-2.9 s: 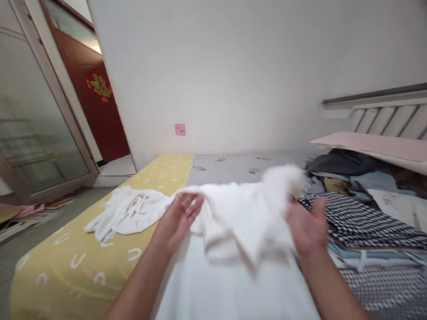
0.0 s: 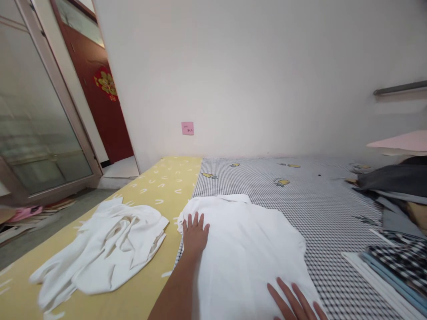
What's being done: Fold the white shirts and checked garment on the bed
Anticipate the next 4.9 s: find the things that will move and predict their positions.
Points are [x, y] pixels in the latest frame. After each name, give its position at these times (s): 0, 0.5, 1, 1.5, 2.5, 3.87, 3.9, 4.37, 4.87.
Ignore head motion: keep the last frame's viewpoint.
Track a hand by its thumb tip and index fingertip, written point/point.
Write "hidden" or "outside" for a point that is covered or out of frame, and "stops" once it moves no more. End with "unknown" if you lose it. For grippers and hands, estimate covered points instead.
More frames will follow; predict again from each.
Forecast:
white collared shirt: [248, 262] [236, 281] [246, 303] [240, 300] [237, 282] outside outside [238, 312] [242, 309]
left hand: [206, 226]/[202, 215] [173, 279]/[171, 261] outside outside [194, 305]/[193, 275] outside outside outside outside

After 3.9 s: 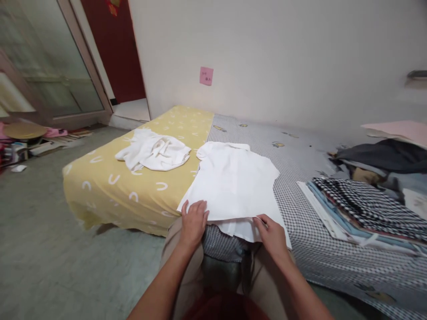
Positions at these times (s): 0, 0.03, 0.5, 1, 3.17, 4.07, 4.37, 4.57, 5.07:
white collared shirt: [235, 184] [235, 184] [232, 183] [234, 183] [222, 183] [226, 181] [230, 181] stops
left hand: [205, 212]/[207, 204] [208, 214]/[209, 204] [206, 218]/[211, 218] [212, 226]/[222, 221] [234, 215]/[233, 225] [235, 222]/[231, 226] [235, 225]/[235, 229] [236, 227]/[235, 230] [230, 230]/[234, 233]
right hand: [254, 216]/[253, 224] [255, 216]/[254, 223] [267, 223]/[262, 221] [283, 228]/[284, 235] [258, 180]/[258, 176] [253, 221]/[253, 215] [259, 225]/[257, 221] [261, 226]/[259, 222] [261, 228]/[260, 224]

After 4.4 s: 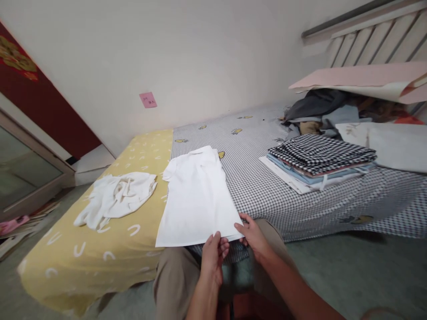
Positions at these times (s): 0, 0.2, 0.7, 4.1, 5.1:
left hand: [218, 232]/[219, 236] [219, 234]/[219, 238] [217, 239]/[220, 241] [164, 178]/[164, 182] [172, 194]/[172, 189]
right hand: [234, 223]/[236, 217] [236, 223]/[238, 217] [238, 224]/[239, 218] [211, 192]/[212, 184] [210, 191]/[212, 182]

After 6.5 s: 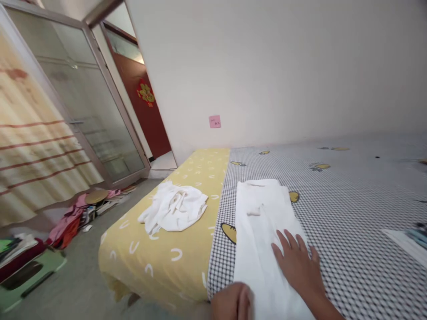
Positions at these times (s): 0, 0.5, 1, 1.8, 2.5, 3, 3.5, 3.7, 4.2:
white collared shirt: [266, 240] [265, 240] [265, 240] [260, 227] [263, 225] [262, 223] [260, 219] stops
left hand: [241, 289]/[249, 290] [262, 293]/[257, 265] [254, 248]/[253, 233] stops
right hand: [273, 243]/[277, 231] [275, 242]/[278, 231] [272, 240]/[275, 227] [251, 195]/[247, 202] [249, 198]/[245, 185] [261, 202]/[261, 189] [267, 205]/[260, 199] [256, 216]/[252, 203] [318, 302]/[298, 285]

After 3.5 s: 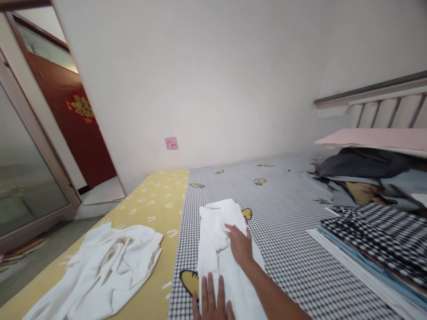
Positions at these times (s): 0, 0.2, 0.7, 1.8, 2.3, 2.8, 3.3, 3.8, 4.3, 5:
white collared shirt: [228, 253] [228, 253] [228, 253] [228, 253] outside [252, 300] [244, 288] [242, 283] stops
right hand: [231, 233]/[225, 227] [223, 251]/[217, 234] outside outside outside [274, 270]/[262, 271] [256, 251]/[252, 242] [232, 270]/[227, 252] [229, 281]/[224, 264] [249, 312]/[241, 281]

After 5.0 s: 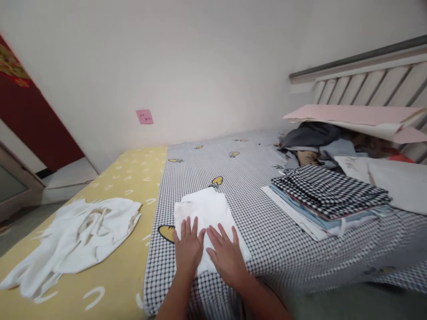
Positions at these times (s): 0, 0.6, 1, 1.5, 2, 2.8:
left hand: [201, 230]/[196, 218] [200, 230]/[196, 218] [199, 228]/[196, 218] [189, 218]/[185, 207] [168, 247]/[170, 237] [174, 299]/[179, 277]
right hand: [210, 244]/[206, 227] [222, 214]/[219, 201] [208, 220]/[205, 210] [207, 219]/[205, 209] [210, 225]/[206, 210] [218, 259]/[196, 243]

